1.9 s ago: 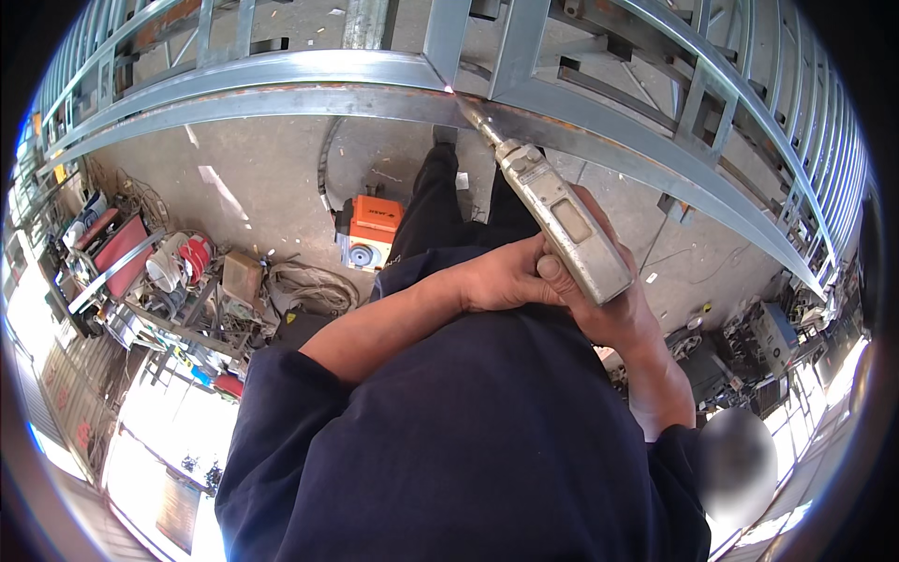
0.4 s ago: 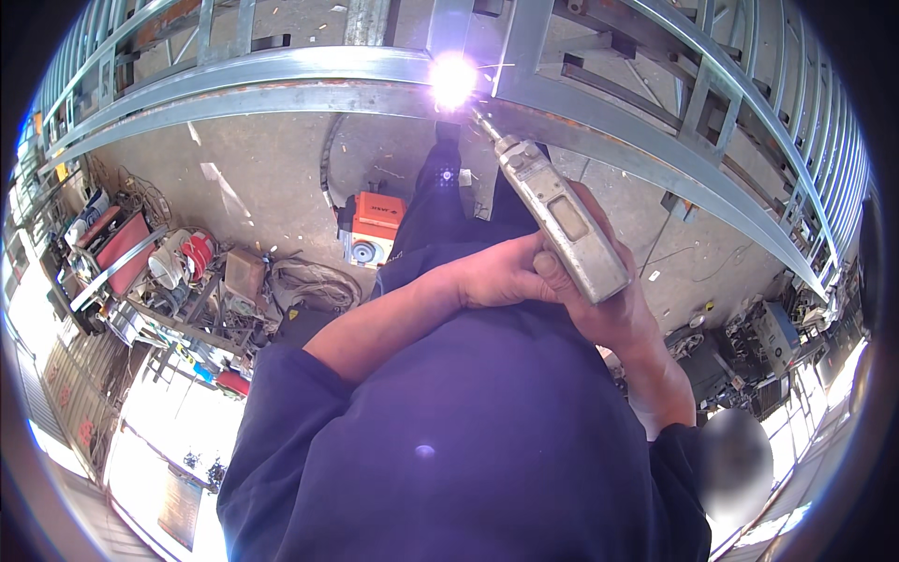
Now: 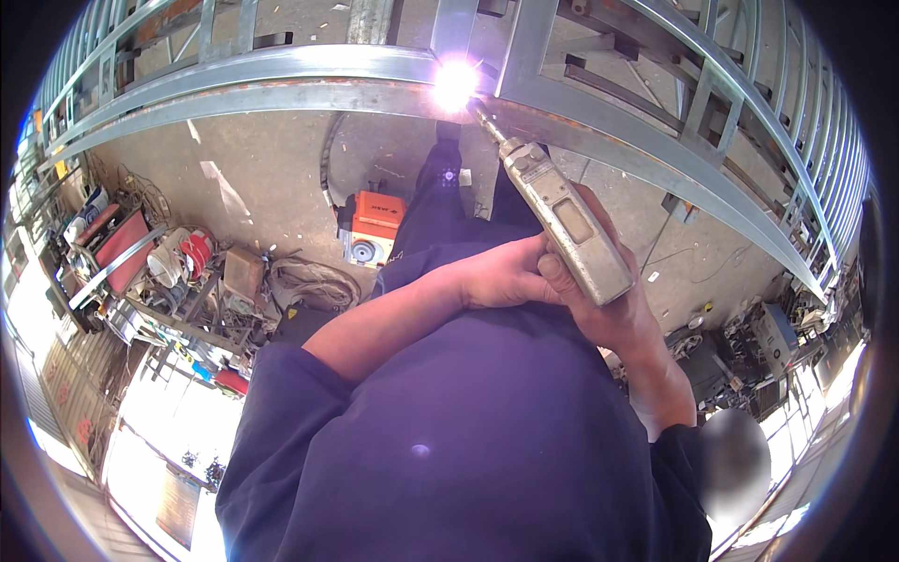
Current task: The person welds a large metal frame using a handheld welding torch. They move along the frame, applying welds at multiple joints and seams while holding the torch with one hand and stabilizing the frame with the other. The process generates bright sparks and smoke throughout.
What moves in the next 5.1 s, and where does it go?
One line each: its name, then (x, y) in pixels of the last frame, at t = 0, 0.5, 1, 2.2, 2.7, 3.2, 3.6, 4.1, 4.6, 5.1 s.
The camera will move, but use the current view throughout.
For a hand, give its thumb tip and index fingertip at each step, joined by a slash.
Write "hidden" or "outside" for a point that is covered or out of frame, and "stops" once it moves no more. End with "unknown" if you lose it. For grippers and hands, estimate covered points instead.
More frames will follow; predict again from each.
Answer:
handheld welding torch with cable: (563, 216) (571, 221) (622, 241) hidden hidden hidden hidden (810, 242) (491, 226) (435, 211)
left hand: (573, 300)/(587, 252) (578, 305)/(592, 251) (600, 310)/(608, 240) (501, 207)/(505, 187) (530, 211)/(531, 193) (518, 208)/(525, 196) (430, 206)/(440, 198) (450, 222)/(489, 201) (379, 314)/(437, 278) (315, 286)/(361, 271)
right hand: (547, 258)/(566, 185) (548, 268)/(570, 194) (585, 314)/(611, 202) unknown

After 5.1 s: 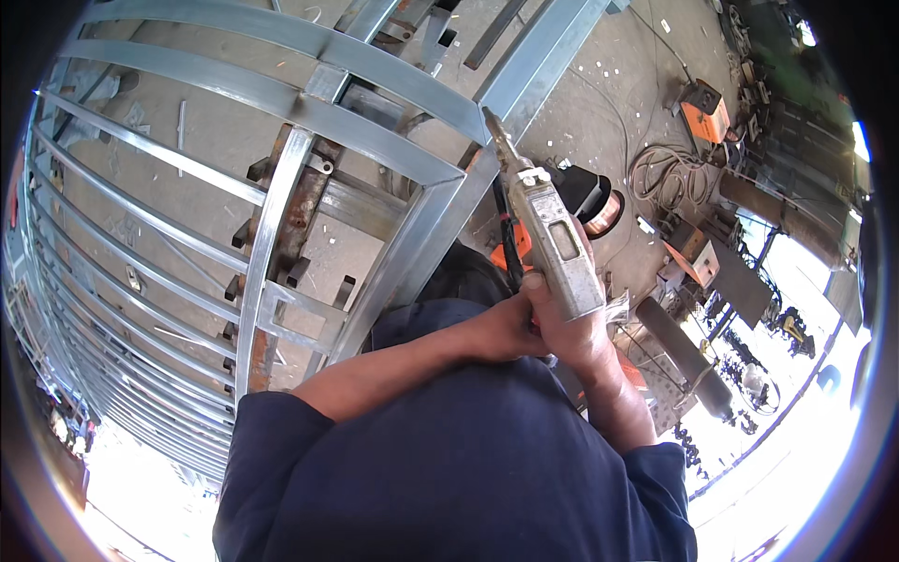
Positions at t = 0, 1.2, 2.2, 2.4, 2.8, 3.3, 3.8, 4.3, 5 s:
handheld welding torch with cable: (553, 236) (546, 237) (549, 248) (549, 249) (550, 254) (555, 259) (555, 263) (565, 277) (541, 269)
left hand: (555, 352)/(564, 310) (550, 355)/(562, 305) (550, 357)/(565, 314) (549, 359)/(564, 317) (551, 361)/(566, 321) (552, 361)/(561, 331) (550, 365)/(561, 334) (549, 373)/(560, 345) (549, 364)/(564, 329)
right hand: (526, 278)/(553, 214) (515, 271)/(540, 223) (516, 281)/(541, 233) (518, 284)/(543, 238) (519, 287)/(541, 244) (526, 289)/(528, 281) (527, 296)/(533, 272) (524, 324)/(545, 271) (508, 306)/(547, 241)

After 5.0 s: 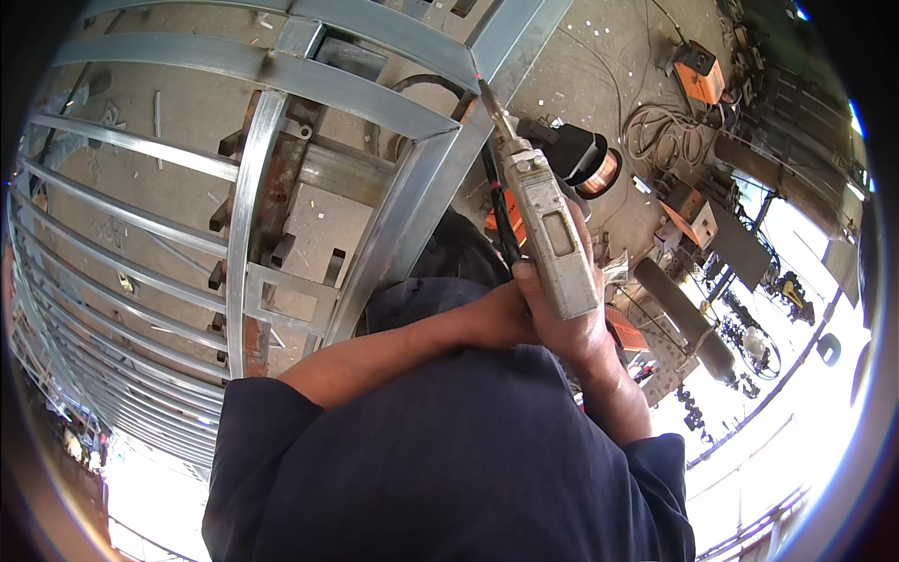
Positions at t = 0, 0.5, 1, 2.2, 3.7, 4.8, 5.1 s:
handheld welding torch with cable: (549, 229) (550, 226) (553, 231) (548, 230) (555, 240) (556, 246) (562, 246)
left hand: (562, 332)/(575, 294) (561, 334)/(577, 291) (561, 339)/(579, 295) (558, 339)/(573, 301) stops
right hand: (516, 271)/(556, 198) (516, 266)/(559, 192) (518, 272)/(554, 201) (519, 278)/(551, 212) (523, 284)/(552, 216) (523, 287)/(554, 221) (527, 288)/(559, 219)

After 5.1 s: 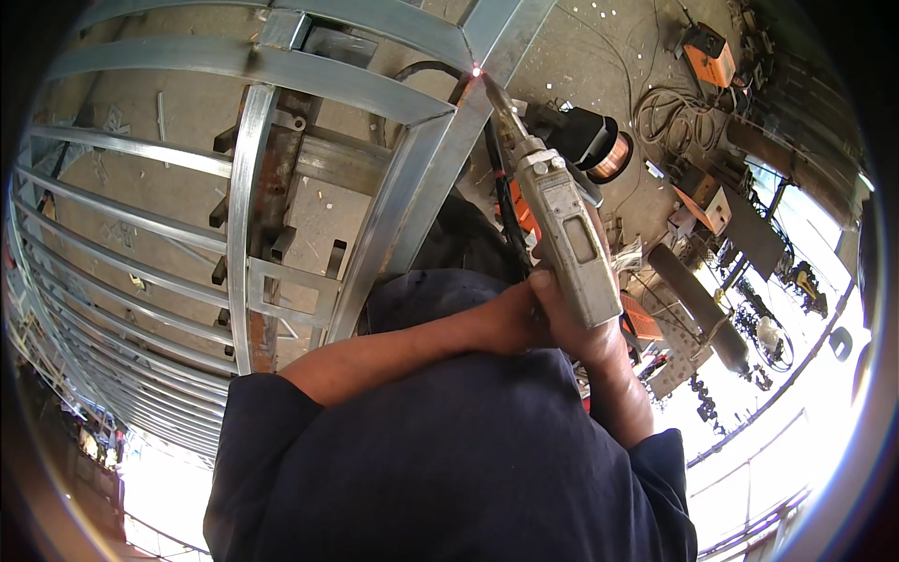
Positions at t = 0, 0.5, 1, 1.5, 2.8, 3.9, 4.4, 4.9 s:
handheld welding torch with cable: (569, 233) (571, 212) (571, 185) (567, 182) hidden outside outside outside
left hand: (567, 341)/(583, 297) (572, 329)/(578, 289) (581, 312)/(582, 263) (586, 304)/(585, 263) (663, 182)/(657, 111) (664, 96)/(641, 96) stops
right hand: (532, 278)/(565, 205) (537, 260)/(566, 186) (539, 237)/(563, 159) (536, 231)/(563, 155) unknown

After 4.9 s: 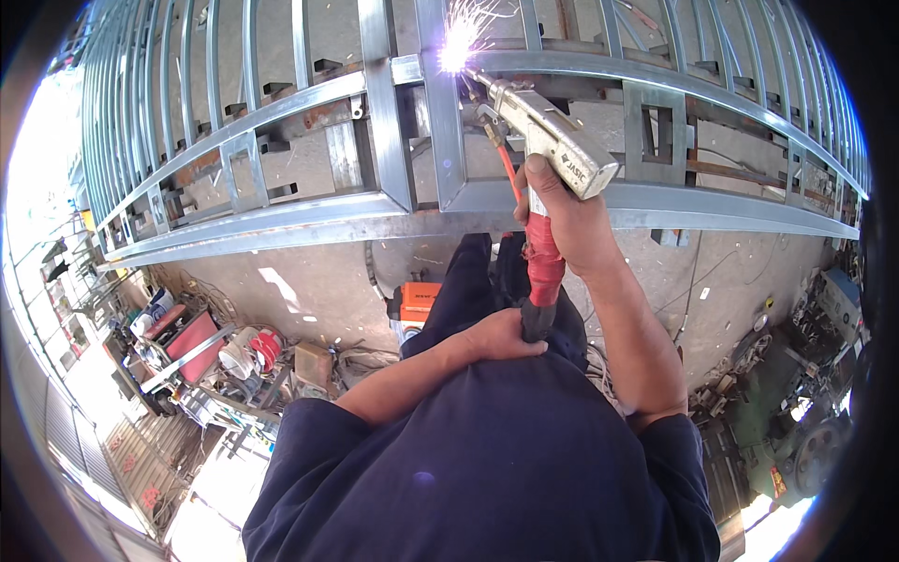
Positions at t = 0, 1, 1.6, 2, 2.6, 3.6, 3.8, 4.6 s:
handheld welding torch with cable: (548, 135) (551, 150) (551, 158) (546, 161) (539, 165) (555, 136) (555, 133) (554, 142)
right hand: (529, 158)/(519, 142) (528, 173)/(519, 158) (532, 187)/(524, 172) (530, 187)/(522, 176) (525, 188)/(516, 179) (538, 156)/(524, 144) (536, 152)/(522, 141) (533, 166)/(522, 146)

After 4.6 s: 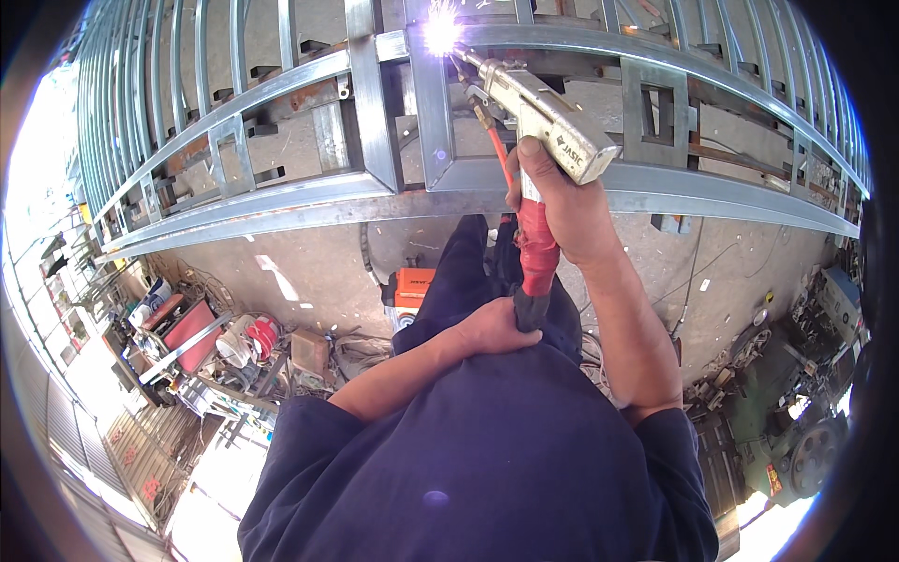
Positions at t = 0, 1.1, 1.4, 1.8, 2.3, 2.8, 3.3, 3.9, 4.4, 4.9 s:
handheld welding torch with cable: (548, 119) (738, 186) hidden hidden hidden outside outside outside outside outside
left hand: (538, 336)/(531, 325) (558, 333)/(561, 301) (615, 316)/(639, 276) (581, 256)/(574, 236) (639, 247)/(629, 222) (641, 228)/(636, 216) (638, 223)/(636, 218) stops
right hand: (522, 141)/(512, 122) (724, 256)/(698, 184) unknown

